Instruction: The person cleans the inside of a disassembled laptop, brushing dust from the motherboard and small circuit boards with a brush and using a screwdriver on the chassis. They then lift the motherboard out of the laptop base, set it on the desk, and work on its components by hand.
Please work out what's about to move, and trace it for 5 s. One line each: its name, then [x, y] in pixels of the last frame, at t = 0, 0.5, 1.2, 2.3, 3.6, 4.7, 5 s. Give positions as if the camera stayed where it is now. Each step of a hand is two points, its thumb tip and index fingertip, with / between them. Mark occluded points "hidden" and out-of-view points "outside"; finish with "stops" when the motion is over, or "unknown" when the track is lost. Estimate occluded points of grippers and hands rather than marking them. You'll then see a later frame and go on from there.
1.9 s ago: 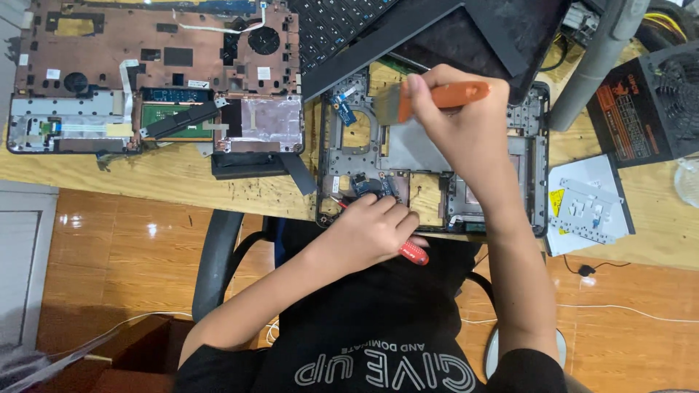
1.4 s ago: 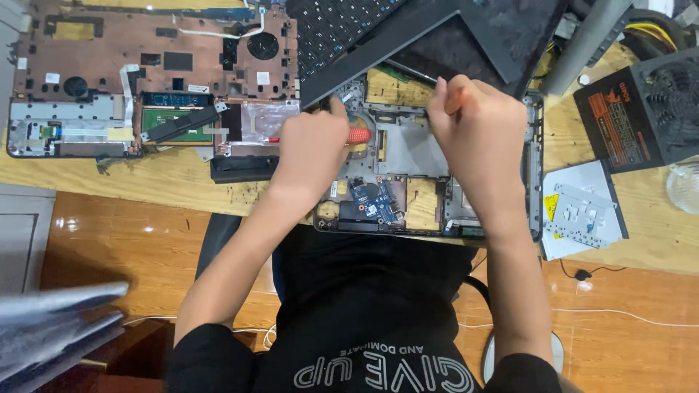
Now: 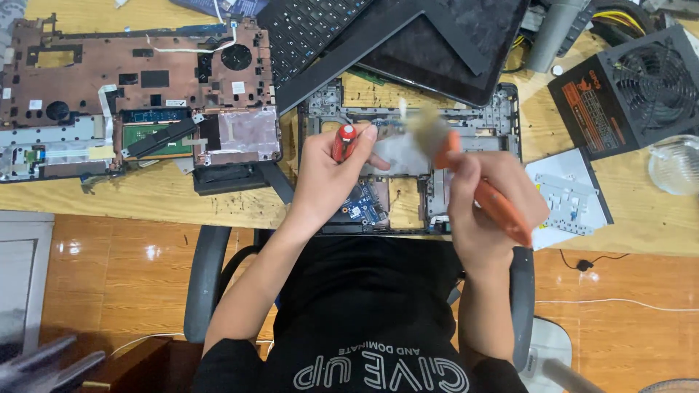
orange-handled brush: [464, 175] [505, 208] [513, 178] [432, 154] [352, 125] [404, 159] [408, 178]
red screwdriver: [344, 142] [349, 212] [375, 205] [348, 208] [346, 218] [313, 260] [298, 269]
small blue circuit board with white ribbon: hidden [396, 173] [423, 175] [403, 51] stops
blue circuit board with ports: [364, 204] [364, 204] [364, 204] [364, 204] [364, 204] [347, 223] [339, 225]
left hand: [374, 133]/[386, 139] [376, 182]/[391, 175] [403, 191]/[425, 181] [352, 219]/[363, 173] [343, 208]/[361, 182] [337, 241]/[342, 224] [322, 239]/[331, 223]
right hand: [467, 156]/[456, 163] [496, 198]/[491, 203] [504, 158]/[495, 166] [437, 146]/[431, 144] [343, 138]/[346, 116] [409, 133]/[400, 147] [411, 154]/[410, 161]

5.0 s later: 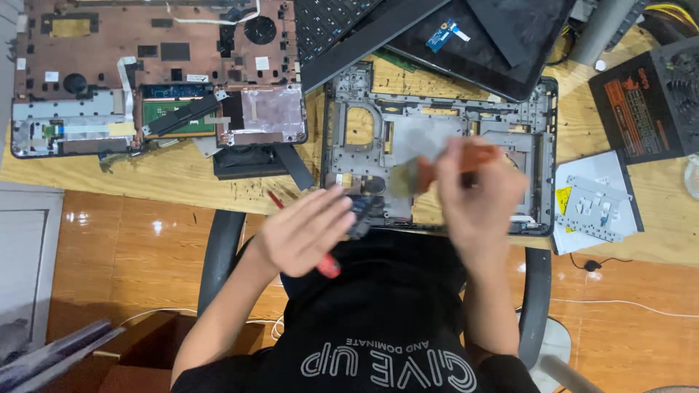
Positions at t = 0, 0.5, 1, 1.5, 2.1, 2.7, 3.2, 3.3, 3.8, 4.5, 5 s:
orange-handled brush: [442, 169] [465, 182] [455, 191] [420, 195] [412, 188] [545, 139] [572, 157] [578, 175] [607, 179] [498, 154] [399, 165]
red screwdriver: [319, 255] [305, 245] [309, 240] [309, 234] [294, 223] [313, 218] [325, 217] [331, 217] [336, 213] [305, 156] [321, 141]
blue circuit board with ports: [363, 213] [343, 194] [342, 190] [343, 182] [331, 167] [347, 167] [361, 168] [365, 169] [367, 172] [372, 142] [380, 112]
left hand: [344, 226]/[355, 211] [332, 209]/[324, 189] [331, 204]/[325, 187] [329, 197]/[324, 180] [309, 185]/[305, 163] [328, 183]/[327, 163] [340, 185]/[344, 162] [341, 190]/[350, 161] [353, 184]/[358, 163] [345, 148]/[347, 114] [361, 143]/[348, 93]
right hand: [448, 144]/[445, 152] [457, 166]/[467, 168] [430, 190]/[446, 190] [397, 177]/[409, 176] [406, 164]/[405, 180] [554, 117]/[534, 136] [585, 135]/[567, 157] [603, 156]/[584, 173] [628, 154]/[604, 179] [484, 170]/[492, 162] [363, 223]/[390, 158]

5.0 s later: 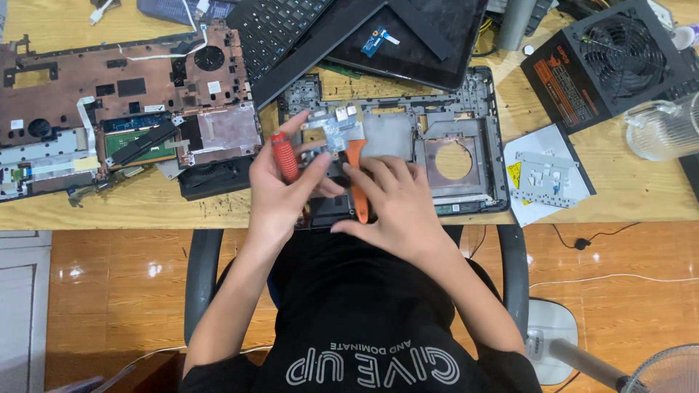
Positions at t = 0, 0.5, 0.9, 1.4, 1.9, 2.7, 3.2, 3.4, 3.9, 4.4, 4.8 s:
orange-handled brush: [356, 169] [354, 176] [413, 152] [602, 174] [590, 155] [630, 163] stops
red screwdriver: [285, 159] [316, 134] [351, 128] [545, 167] [523, 157] [554, 170] [463, 167] [439, 203] [430, 222] [430, 222] [419, 244]
blue circuit board with ports: [336, 128] [358, 113] [402, 108] [594, 158] [565, 151] [596, 170] [512, 164] [496, 144] [478, 117] [461, 126] [466, 142]
grey laptop base chassis: [393, 151] [393, 151] [393, 151] [393, 151] [393, 151] [393, 151] [393, 151] [393, 151] [393, 145] [385, 158] [385, 174]
left hand: [320, 156]/[304, 115] [346, 136]/[330, 90] [384, 128]/[371, 89] [583, 178]/[580, 135] [556, 167]/[548, 130] [588, 183]/[583, 148] [501, 173]/[494, 141] [453, 201]/[457, 166] [416, 222]/[438, 192] [427, 229]/[434, 201] [417, 250]/[429, 218]
right hand: [336, 230]/[352, 167] [345, 208]/[365, 166] [436, 179]/[440, 152] [602, 195]/[622, 185] [605, 177]/[617, 168] [645, 192]/[667, 189] [520, 186]/[528, 169] [514, 161]/[520, 148] [490, 136]/[496, 128] [480, 141]/[488, 131] [481, 158]/[487, 149]

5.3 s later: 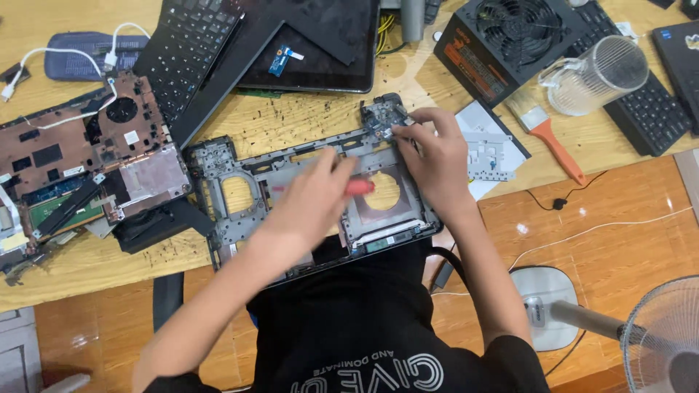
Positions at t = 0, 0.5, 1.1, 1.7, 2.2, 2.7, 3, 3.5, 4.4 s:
blue circuit board with ports: [386, 120] [383, 123] [384, 116] [384, 114] [386, 114] [383, 116] [385, 115] [386, 116] [376, 109]
left hand: [346, 204]/[353, 167] [380, 147]/[370, 105] [384, 136]/[363, 88] [384, 133]/[364, 87] [386, 133]/[363, 90] [387, 136]/[364, 89] [390, 138]/[365, 90] [386, 140]/[365, 94] [336, 226]/[324, 182]
right hand: [398, 141]/[399, 129] [396, 150]/[399, 125] [402, 146]/[403, 127] [402, 143]/[410, 121] [413, 139]/[409, 127] [412, 139]/[410, 118] [411, 140]/[411, 118] [414, 144]/[412, 120] [372, 181]/[368, 151]

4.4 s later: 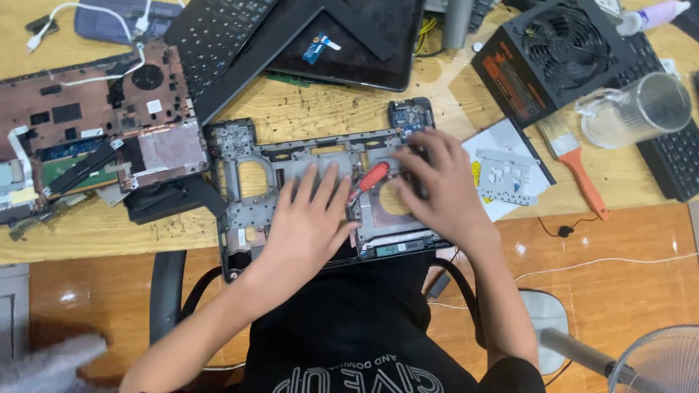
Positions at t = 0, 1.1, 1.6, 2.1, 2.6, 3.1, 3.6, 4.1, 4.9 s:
red screwdriver: [359, 188] [316, 218] [308, 217] [309, 225] [349, 213] [315, 211] [279, 234] stops
grey laptop base chassis: [328, 191] [326, 191] [321, 169] stops
copper-coloured laptop palmrest: [71, 131] [71, 131] [71, 131] [71, 131] [71, 131] [71, 131] [71, 131] [71, 131] [75, 148]
left hand: [352, 224]/[345, 179] [295, 238]/[297, 217] [295, 219]/[295, 205] [309, 231]/[304, 220] [347, 221]/[343, 203] [325, 243]/[323, 210] [270, 263]/[254, 232] [199, 261]/[191, 249] [71, 230]/[71, 205]
right hand: [395, 184]/[395, 154] [347, 272]/[340, 202] [352, 246]/[347, 205] [359, 229]/[356, 200] [379, 216]/[377, 187] [361, 225]/[351, 199] [271, 238]/[249, 221] [169, 240]/[142, 215] [135, 231]/[76, 158]

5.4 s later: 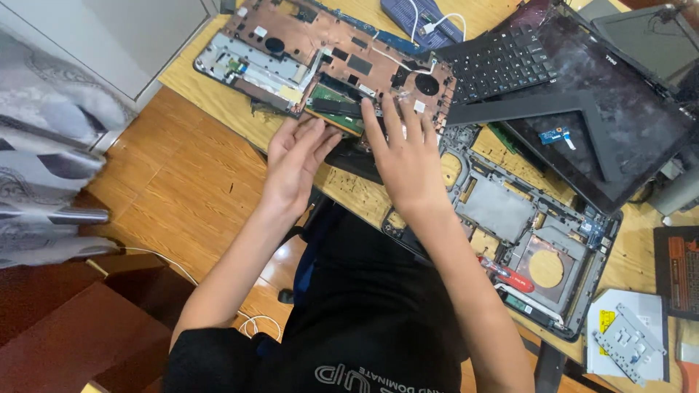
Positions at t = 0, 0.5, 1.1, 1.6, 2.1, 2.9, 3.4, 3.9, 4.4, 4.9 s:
copper-coloured laptop palmrest: [325, 74] [467, 45] [493, 103] stops
heatsink with copper heat pipe: hidden [297, 95] [312, 93] [410, 146] [516, 262] [474, 241] [470, 235] [475, 248] [463, 236] [456, 228]
left hand: [318, 125]/[322, 110] [355, 161]/[356, 134] [345, 160]/[360, 129] [424, 237]/[441, 219] [445, 273]/[458, 250] [444, 275]/[457, 243] [436, 248]/[460, 233] [461, 277]/[488, 246] [449, 256]/[455, 226] [445, 247]/[452, 222]
right hand: [381, 143]/[368, 100] [484, 137]/[486, 80] [405, 150]/[415, 107] [450, 214]/[453, 179] [533, 325]/[543, 305] [488, 296]/[492, 282] [464, 297]/[480, 281] [509, 292]/[499, 280] [498, 269]/[505, 241] [484, 259]/[496, 236]

